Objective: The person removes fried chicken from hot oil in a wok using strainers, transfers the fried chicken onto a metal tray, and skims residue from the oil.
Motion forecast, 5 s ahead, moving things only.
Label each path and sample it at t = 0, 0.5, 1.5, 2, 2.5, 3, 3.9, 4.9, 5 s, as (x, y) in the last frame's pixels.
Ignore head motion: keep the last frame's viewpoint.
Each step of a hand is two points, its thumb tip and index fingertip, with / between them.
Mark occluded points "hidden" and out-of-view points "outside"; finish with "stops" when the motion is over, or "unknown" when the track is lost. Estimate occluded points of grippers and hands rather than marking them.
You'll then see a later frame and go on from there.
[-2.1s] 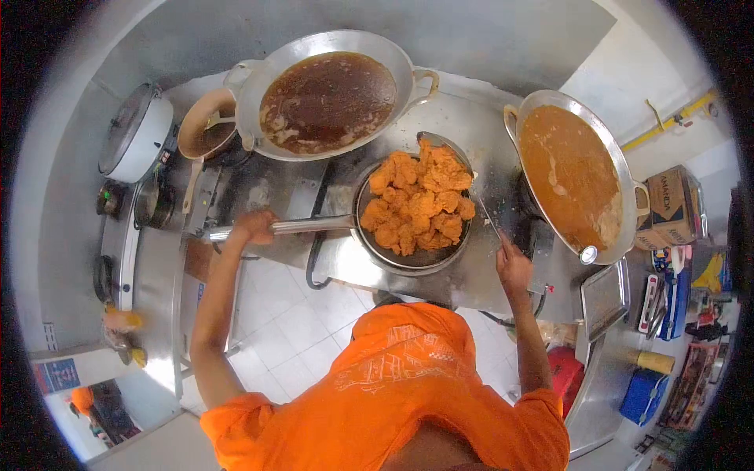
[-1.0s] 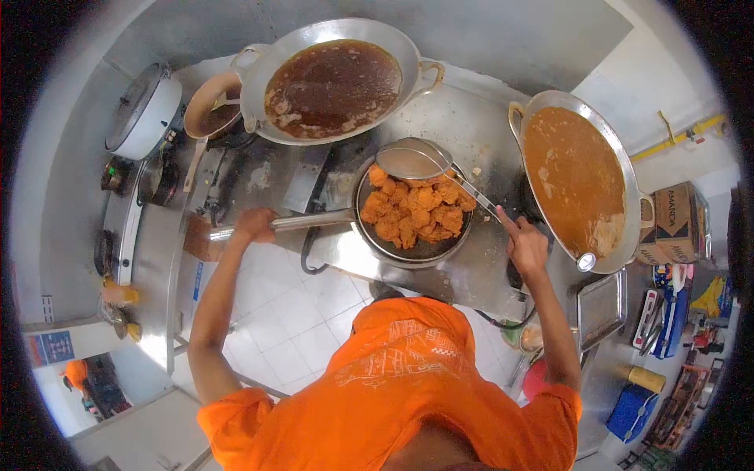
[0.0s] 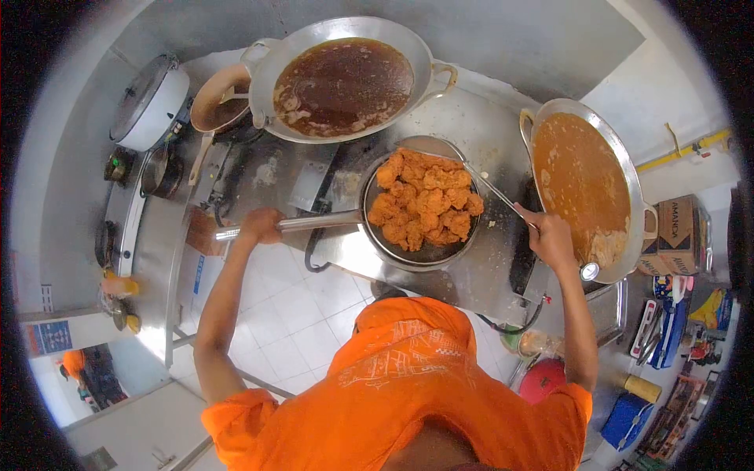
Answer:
large long-handled metal strainer: (418, 212) (419, 211) (419, 211) (418, 212) (417, 214) (419, 213) (423, 212) (442, 207) (443, 206)
small mesh skimmer with wire handle: (430, 152) (426, 159) (424, 158) (408, 168) (411, 160) (396, 167) (449, 137) (641, 191) (638, 206)
pile of fried chicken: (424, 200) (425, 205) (424, 204) (425, 210) (423, 207) (426, 207) (426, 202) (437, 195) (439, 194)
left hand: (276, 234)/(283, 224) (276, 233)/(282, 224) (279, 234)/(284, 223) (278, 237)/(285, 225) (279, 242)/(285, 234) (278, 242)/(286, 233) (312, 296)/(313, 281) (392, 336)/(384, 332) (397, 338)/(389, 334)
right hand: (535, 228)/(518, 206) (537, 233)/(517, 209) (537, 227)/(517, 206) (532, 228)/(510, 208) (527, 223)/(506, 202) (532, 212)/(504, 189) (545, 255)/(534, 232) (642, 271)/(646, 262) (641, 273)/(644, 265)

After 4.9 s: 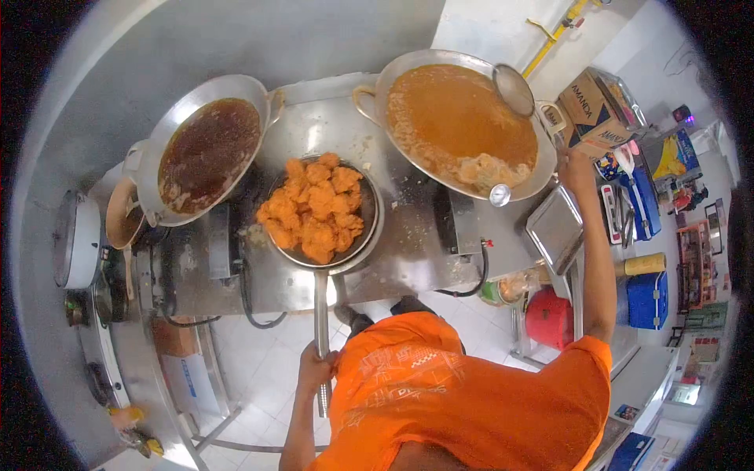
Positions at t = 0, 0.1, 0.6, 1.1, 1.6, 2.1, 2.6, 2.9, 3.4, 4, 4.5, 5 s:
small mesh skimmer with wire handle: (514, 89) (523, 105) (498, 124) (492, 100) (481, 116) (474, 118) (356, 170) (353, 180) (358, 172) (356, 176) (351, 168) (330, 159)
single piece of fried chicken: hidden hidden hidden (482, 98) (476, 113) (469, 113) (365, 155) (363, 168) (359, 185) (355, 200) stops
left hand: (338, 352)/(329, 352) (344, 352)/(335, 351) (376, 340)/(367, 342) (384, 335)/(378, 336) (387, 333)/(379, 336) (385, 334)/(378, 336) (363, 342)/(357, 344) (363, 341)/(358, 344) (381, 333)/(377, 333) (379, 335)/(376, 333) (339, 358)/(343, 356) (325, 368)/(327, 362)
right hand: (560, 161)/(560, 150) (563, 165)/(562, 156) (545, 168)/(541, 166) (561, 172)/(553, 162) (550, 184)/(543, 177) (541, 192)/(535, 184) (451, 283)/(445, 269) (402, 287)/(402, 277) (387, 282)/(387, 274) (392, 284)/(388, 275) (396, 268)/(391, 259) (395, 260)/(389, 250)

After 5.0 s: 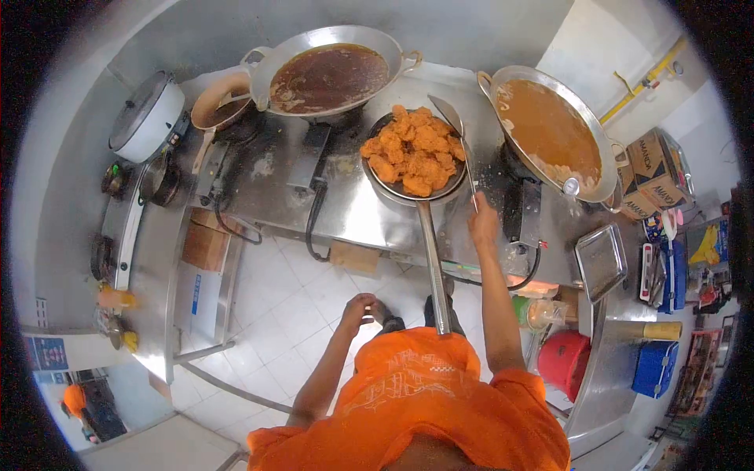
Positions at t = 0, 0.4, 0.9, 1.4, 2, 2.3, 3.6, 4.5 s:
small mesh skimmer with wire handle: (447, 115) (410, 121) stops
left hand: (371, 299)/(373, 296) (355, 304)/(355, 303) (329, 329)/(332, 328) (343, 315)/(344, 315) (451, 221)/(451, 221) unknown
right hand: (477, 212)/(476, 200) (452, 210)/(460, 193) (479, 224)/(477, 220) (476, 387)/(476, 384) (506, 341)/(505, 337) (502, 370)/(501, 374) (506, 404)/(503, 403) (517, 399)/(515, 397)

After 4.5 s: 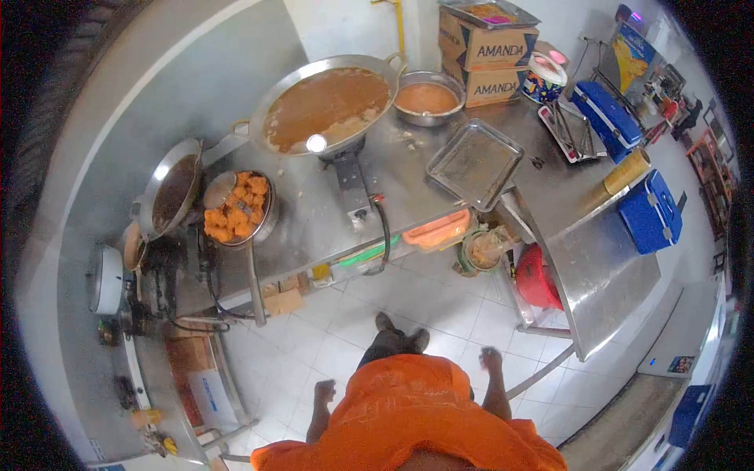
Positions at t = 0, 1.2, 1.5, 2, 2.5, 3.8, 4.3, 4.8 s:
rectangular metal tray: (475, 164) (475, 164) (474, 163) (473, 179) (436, 185) (419, 176) stops
left hand: (336, 381)/(335, 388) (382, 339)/(381, 341) (416, 346)/(415, 346) (396, 328)/(397, 331) (371, 349)/(372, 349) (241, 289)/(257, 280) (253, 287)/(247, 281) (256, 278)/(251, 265)
right hand: (485, 349)/(483, 348) (491, 210)/(492, 208) (497, 203)/(494, 204) (498, 217)/(502, 213) (479, 218)/(486, 215) (369, 251)/(364, 251) (273, 237)/(279, 220) (262, 216)/(265, 211)

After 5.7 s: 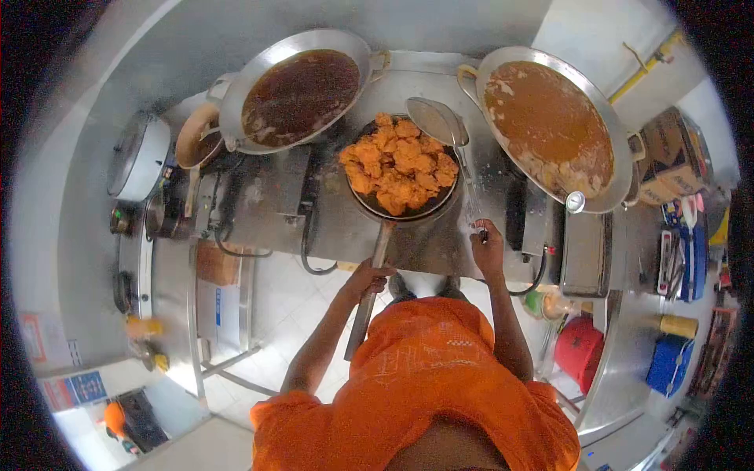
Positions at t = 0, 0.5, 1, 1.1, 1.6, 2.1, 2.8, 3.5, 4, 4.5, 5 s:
large long-handled metal strainer: (401, 171) (401, 169) (400, 167) (399, 164) (398, 154) (402, 167) (418, 170) (416, 171) (413, 158) (412, 160) (408, 154)
small mesh skimmer with wire handle: (437, 121) (471, 132) (462, 145) (457, 147) (426, 227) (431, 238) (442, 238) (439, 245) (438, 237) (432, 239) (426, 236)
pile of fried chicken: (397, 164) (399, 160) (398, 157) (396, 153) (393, 144) (397, 158) (416, 163) (414, 163) (411, 149) (410, 152) (406, 144)
left hand: (393, 270)/(387, 263) (379, 277)/(376, 265) (374, 284)/(371, 272) (376, 281)/(372, 271) (384, 280)/(382, 269) (389, 278)/(386, 269) (408, 284)/(403, 274) (402, 291)/(397, 279) (395, 292)/(388, 281) (388, 291)/(383, 279) (377, 286)/(374, 273)
right hand: (475, 235)/(475, 229) (470, 241)/(465, 238) (457, 255)/(452, 249) (453, 259)/(447, 253) (433, 270)/(422, 271) (434, 268)/(424, 271) (445, 277)/(437, 279) (441, 284)/(434, 284) (438, 288)/(431, 292) (429, 289)/(421, 293) (421, 287)/(413, 288)

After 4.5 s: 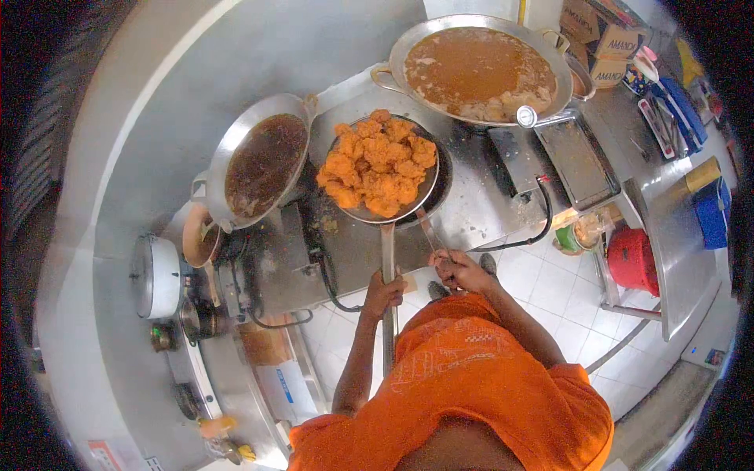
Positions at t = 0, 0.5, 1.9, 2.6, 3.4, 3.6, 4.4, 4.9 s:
large long-handled metal strainer: (381, 168) (378, 167) (415, 129) (604, 70) (637, 116) (630, 126) (611, 158) (590, 145)
small mesh skimmer with wire handle: (423, 219) (419, 221) (508, 186) (655, 146) (661, 172) (653, 180) (636, 200) (605, 132)
pile of fried chicken: (376, 162) (373, 160) (409, 119) (602, 62) (635, 109) (627, 120) (609, 153) (587, 141)
left hand: (406, 282)/(398, 274) (397, 283)/(389, 274) (457, 297)/(442, 281) (606, 209)/(594, 192) (636, 217)/(629, 206) (634, 221)/(626, 214) (630, 244)/(622, 239) (618, 228)/(609, 224)
right hand: (438, 259)/(434, 268) (431, 262)/(426, 267) (533, 242)/(532, 254) (663, 192)/(660, 199) (670, 218)/(666, 219) (664, 221)/(660, 224) (645, 228)/(645, 231) (636, 199)/(630, 191)

